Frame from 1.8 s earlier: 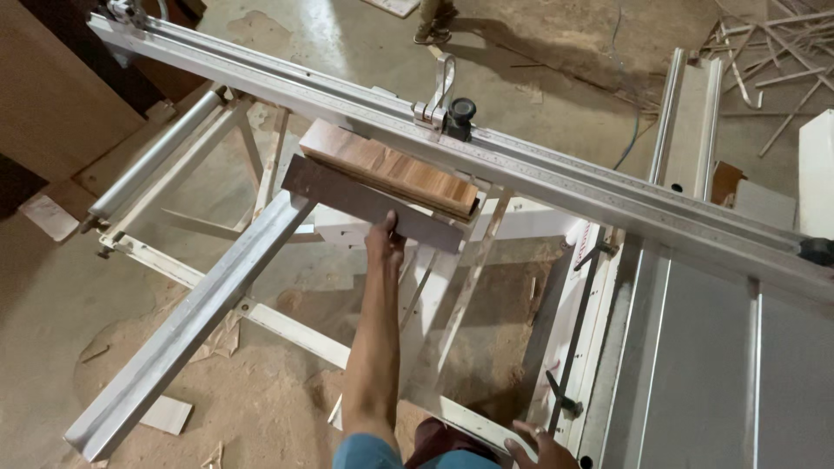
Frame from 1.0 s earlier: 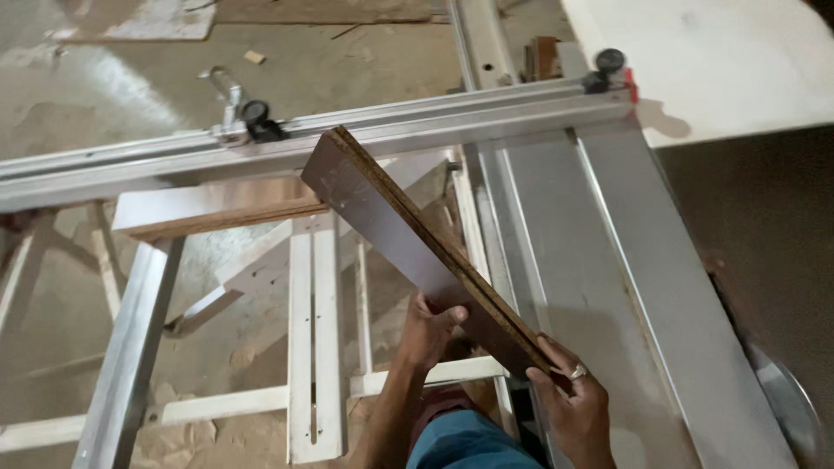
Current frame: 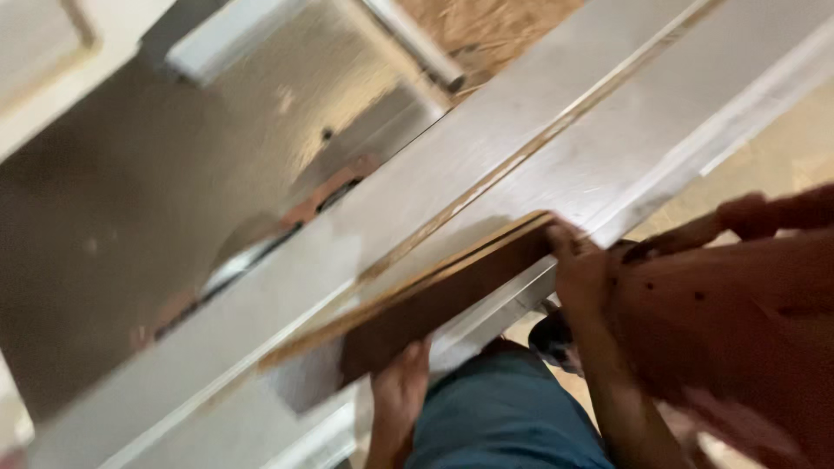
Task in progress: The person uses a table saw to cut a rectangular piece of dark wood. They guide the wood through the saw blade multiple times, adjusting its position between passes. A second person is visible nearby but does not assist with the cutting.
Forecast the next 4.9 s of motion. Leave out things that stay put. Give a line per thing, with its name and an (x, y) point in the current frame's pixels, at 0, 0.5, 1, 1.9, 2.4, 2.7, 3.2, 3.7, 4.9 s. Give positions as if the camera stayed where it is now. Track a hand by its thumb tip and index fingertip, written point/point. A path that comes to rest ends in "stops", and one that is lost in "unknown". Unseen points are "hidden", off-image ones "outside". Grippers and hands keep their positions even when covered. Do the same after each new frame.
dark laminated wood boards: (417, 304) (441, 296) (423, 300) (422, 316) (451, 309) (447, 307) (435, 311) (402, 315) (405, 313)
left hand: (412, 353)/(395, 318) (442, 313)/(442, 302) (426, 324)/(424, 313) (410, 348)/(414, 322) (427, 348)/(432, 322) (428, 348)/(432, 319) (430, 347)/(433, 334) (412, 333)/(410, 315) (407, 332)/(402, 314)
right hand: (552, 232)/(548, 222) (566, 227)/(581, 204) (467, 337)/(474, 351) (499, 302)/(509, 315) (507, 304)/(523, 329) (504, 298)/(519, 322) (513, 298)/(530, 313) (498, 305)/(509, 316) (497, 309)/(501, 318)

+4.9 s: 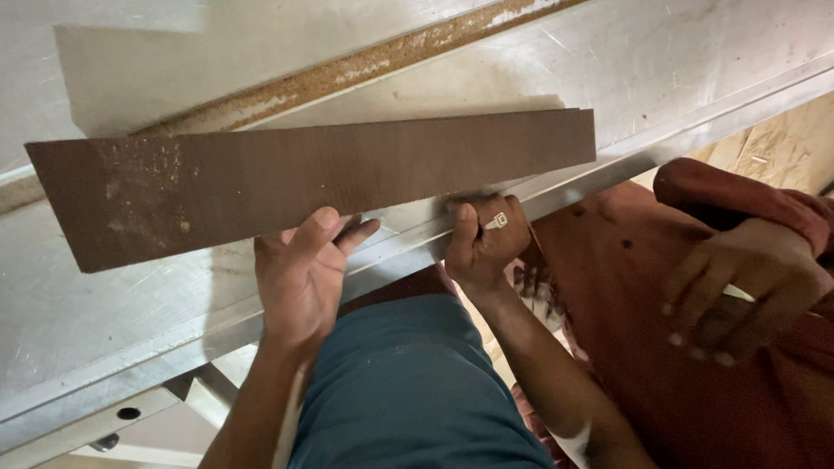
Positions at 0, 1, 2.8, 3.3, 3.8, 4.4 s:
dark laminated wood boards: (326, 176) (331, 183) (549, 219) outside (421, 96) (438, 93)
left hand: (328, 215)/(316, 171) (262, 275)/(265, 274) unknown
right hand: (466, 206)/(456, 211) (556, 174)/(585, 148) (735, 192)/(796, 84) (384, 231)/(506, 53) (369, 143)/(284, 135) (543, 123)/(613, 67)

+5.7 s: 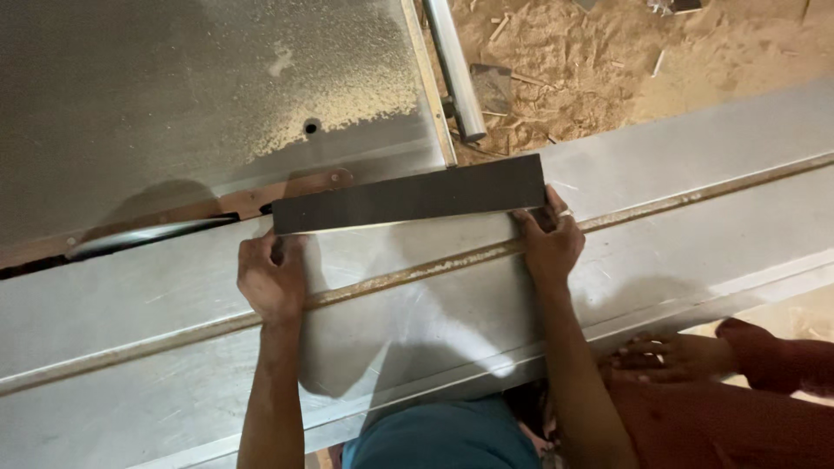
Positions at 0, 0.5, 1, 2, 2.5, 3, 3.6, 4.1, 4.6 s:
dark laminated wood boards: (410, 197) (414, 213) (426, 213) (399, 215) (399, 220) (395, 213) (401, 205) (415, 194) (422, 195)
left hand: (295, 238)/(279, 229) (294, 255)/(279, 247) (287, 249)/(276, 243) (270, 257)/(261, 255) (268, 263)/(255, 254) (256, 259)/(252, 252) (274, 248)/(268, 256) (277, 241)/(274, 243) (286, 237)/(270, 228)
right hand: (520, 213)/(551, 189) (533, 227)/(559, 200) (526, 224)/(537, 206) (507, 228)/(531, 205) unknown

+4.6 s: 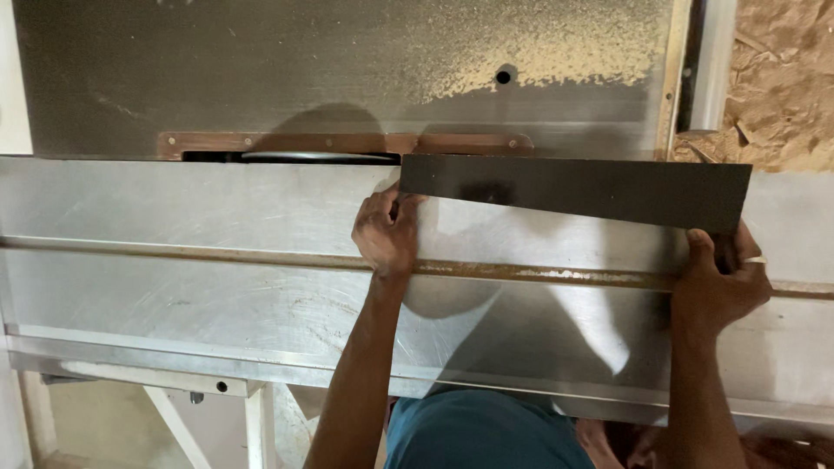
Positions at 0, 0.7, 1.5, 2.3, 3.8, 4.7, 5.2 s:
dark laminated wood boards: (573, 189) (570, 185) (573, 184) (576, 185) (577, 187) (590, 190) (594, 189)
left hand: (415, 195)/(404, 183) (418, 192)/(402, 188) (417, 192)/(403, 192) (419, 194)/(405, 191) (415, 193)/(407, 195) (431, 204)/(414, 196) (442, 200)/(419, 180)
right hand: (693, 234)/(725, 213) (697, 238)/(708, 212) (697, 233)/(710, 200) (701, 228)/(713, 198) (703, 233)/(730, 203) (718, 237)/(743, 221) (722, 246)/(751, 230)

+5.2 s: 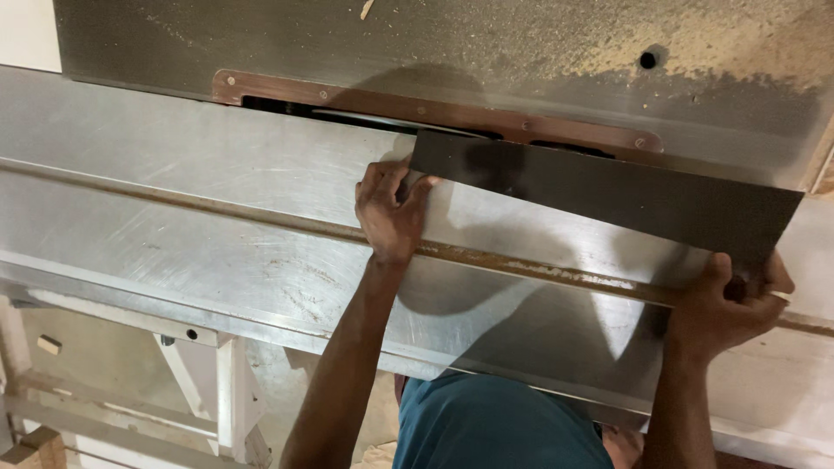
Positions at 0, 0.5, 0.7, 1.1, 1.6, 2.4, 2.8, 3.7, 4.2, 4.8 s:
left hand: (437, 178)/(414, 152) (430, 172)/(403, 150) (430, 173)/(405, 149) (426, 172)/(405, 146) (420, 169)/(407, 150) (418, 168)/(408, 149) stops
right hand: (722, 269)/(756, 258) (721, 259)/(769, 242) (719, 253)/(761, 235) (724, 253)/(754, 227) (725, 252)/(744, 233) (726, 256)/(743, 227) (724, 261)/(747, 233) (723, 265)/(748, 237) (724, 260)/(764, 237) (723, 252)/(763, 234)

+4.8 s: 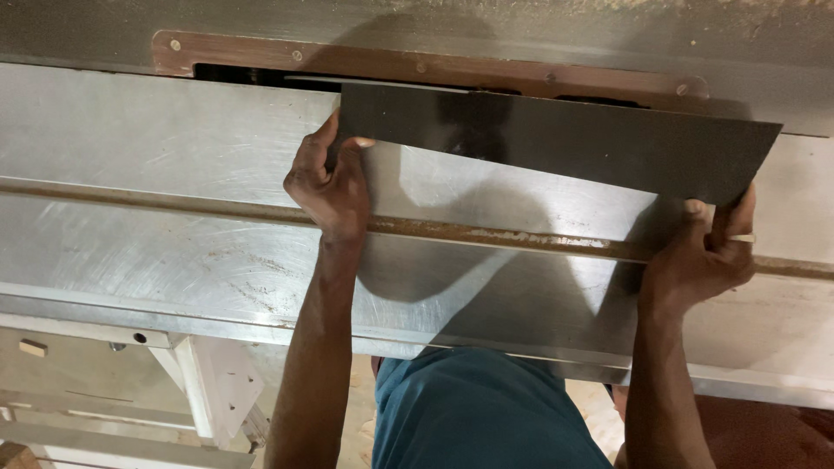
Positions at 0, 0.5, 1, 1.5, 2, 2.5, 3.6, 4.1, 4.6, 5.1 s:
dark laminated wood boards: (554, 137) (553, 137) (551, 135) (549, 137) (547, 137) (544, 138) (538, 140) stops
aluminium sliding saw table: (495, 237) (496, 238) (497, 237) (497, 238) (496, 237) (494, 239) (501, 240) (500, 240) (511, 241) (514, 239)
left hand: (349, 136)/(337, 113) (351, 135)/(337, 111) (351, 135)/(337, 111) (353, 136)/(340, 113) (354, 136)/(339, 114) (350, 139)/(339, 113) (353, 141)/(342, 115) (346, 145)/(346, 117) (350, 142)/(357, 119) (363, 140)/(360, 119)
right hand: (695, 199)/(737, 176) (694, 194)/(729, 172) (695, 194)/(733, 175) (693, 194)/(732, 174) (695, 195)/(744, 174) (688, 202)/(740, 181) (687, 206)/(739, 182) (684, 206)/(738, 187) (685, 203)/(742, 185) (670, 201)/(712, 183)

